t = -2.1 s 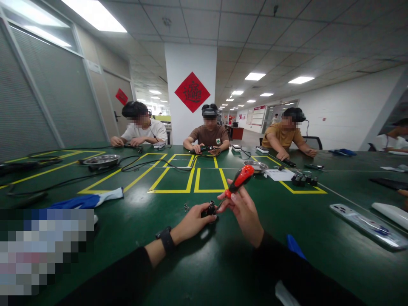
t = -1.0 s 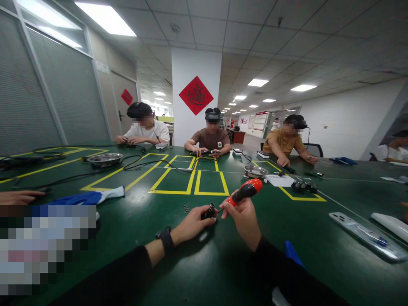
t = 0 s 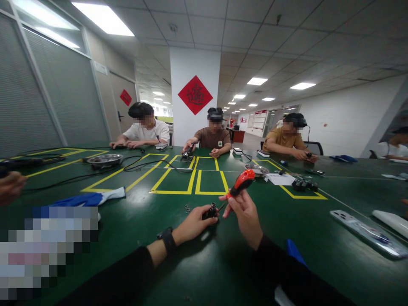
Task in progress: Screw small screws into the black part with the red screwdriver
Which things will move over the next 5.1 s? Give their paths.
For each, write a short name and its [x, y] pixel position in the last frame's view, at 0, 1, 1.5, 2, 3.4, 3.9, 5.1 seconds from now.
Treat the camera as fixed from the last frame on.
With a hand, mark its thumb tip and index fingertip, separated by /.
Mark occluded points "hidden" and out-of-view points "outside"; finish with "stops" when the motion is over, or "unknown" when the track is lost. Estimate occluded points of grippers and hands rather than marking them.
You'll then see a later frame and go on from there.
red and black screwdriver: [237, 187] [241, 189] [241, 188] [245, 195] [239, 187] [242, 191] [244, 193]

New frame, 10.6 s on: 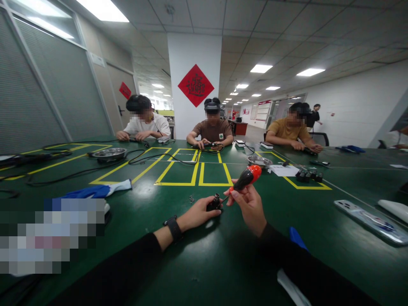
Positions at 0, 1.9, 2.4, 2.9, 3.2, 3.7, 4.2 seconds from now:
red and black screwdriver: [241, 183] [227, 193] [226, 194] [236, 188] [236, 187] [224, 206] [223, 211]
small screw: hidden hidden hidden [200, 189] [200, 188] [204, 187] [216, 202]
right hand: [234, 191]/[235, 182] [231, 191]/[231, 190] [229, 192]/[229, 191] [240, 185]/[240, 186] [243, 184]/[242, 185] [221, 219]/[219, 208] [219, 210]/[220, 206]

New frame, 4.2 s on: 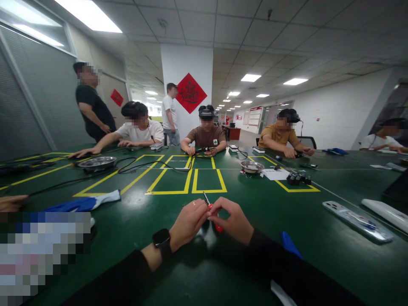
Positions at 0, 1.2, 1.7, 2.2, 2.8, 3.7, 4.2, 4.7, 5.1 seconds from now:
red and black screwdriver: [215, 219] [217, 218] [210, 207] [210, 208] [218, 217] [225, 196] [237, 189] [238, 191] [232, 199]
small black part: [206, 221] [205, 211] stops
left hand: [209, 213]/[208, 218] [209, 219]/[207, 193] [212, 223]/[208, 211] [211, 223]/[203, 216] [211, 218]/[205, 214] [211, 216]/[207, 211] [212, 219]/[207, 210] [213, 222]/[210, 213] [212, 221]/[208, 215]
right hand: [211, 218]/[212, 214] [214, 213]/[214, 214] [210, 217]/[210, 218] [210, 221]/[210, 222] [222, 216]/[210, 213] [221, 201]/[219, 195] [236, 191]/[233, 185] [230, 197]/[230, 190] [223, 206]/[222, 196]

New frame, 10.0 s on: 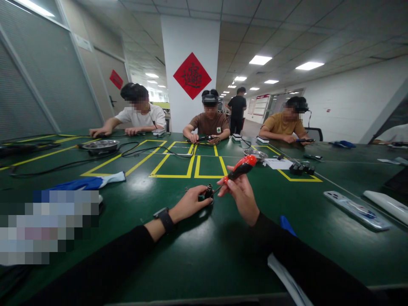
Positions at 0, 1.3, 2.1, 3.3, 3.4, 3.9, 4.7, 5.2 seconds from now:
red and black screwdriver: [237, 172] [238, 177] [246, 184] [252, 180] [246, 181] [230, 182] [222, 185] [222, 186]
left hand: [212, 199]/[213, 197] [212, 200]/[211, 198] [211, 200]/[212, 196] [212, 205]/[213, 189] [212, 205]/[214, 190] [188, 181]/[186, 181] [190, 187]/[186, 183] [190, 187]/[188, 183]
right hand: [229, 181]/[230, 171] [225, 183]/[230, 180] [230, 179]/[232, 182] [239, 177]/[242, 174] [234, 179]/[238, 175] [230, 180]/[232, 178] [225, 183]/[225, 182] [224, 183]/[224, 182]

